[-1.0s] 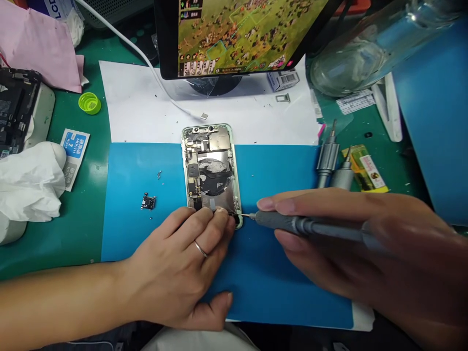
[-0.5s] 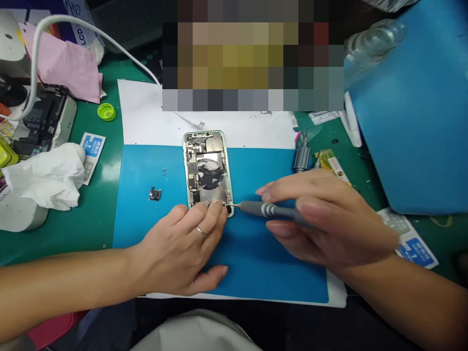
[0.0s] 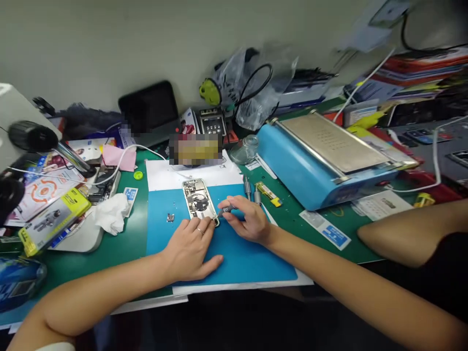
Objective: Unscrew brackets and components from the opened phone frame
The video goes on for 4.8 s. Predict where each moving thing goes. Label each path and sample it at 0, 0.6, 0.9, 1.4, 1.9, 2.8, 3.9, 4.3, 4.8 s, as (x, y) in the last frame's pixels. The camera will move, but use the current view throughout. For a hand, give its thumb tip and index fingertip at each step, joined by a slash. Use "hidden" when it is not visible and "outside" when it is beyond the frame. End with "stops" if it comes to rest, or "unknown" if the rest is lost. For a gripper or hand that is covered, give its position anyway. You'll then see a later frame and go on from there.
gray precision screwdriver: (225, 210) (225, 212) (225, 213) (225, 214) (225, 211) (229, 210) (238, 189) (242, 188) (232, 192)
left hand: (224, 259)/(215, 223) (223, 255)/(215, 225) (219, 247)/(215, 225) (218, 243)/(214, 226) (218, 243)/(215, 225) (216, 240)/(216, 225) (218, 240)/(213, 226) (214, 235)/(214, 221) (217, 228)/(215, 218)
right hand: (224, 214)/(227, 199) (221, 215)/(224, 201) (224, 215)/(223, 204) (229, 215)/(225, 202) (225, 215)/(224, 202) (229, 213)/(228, 201) (232, 194)/(238, 177) (237, 193)/(248, 174) (230, 192)/(234, 172)

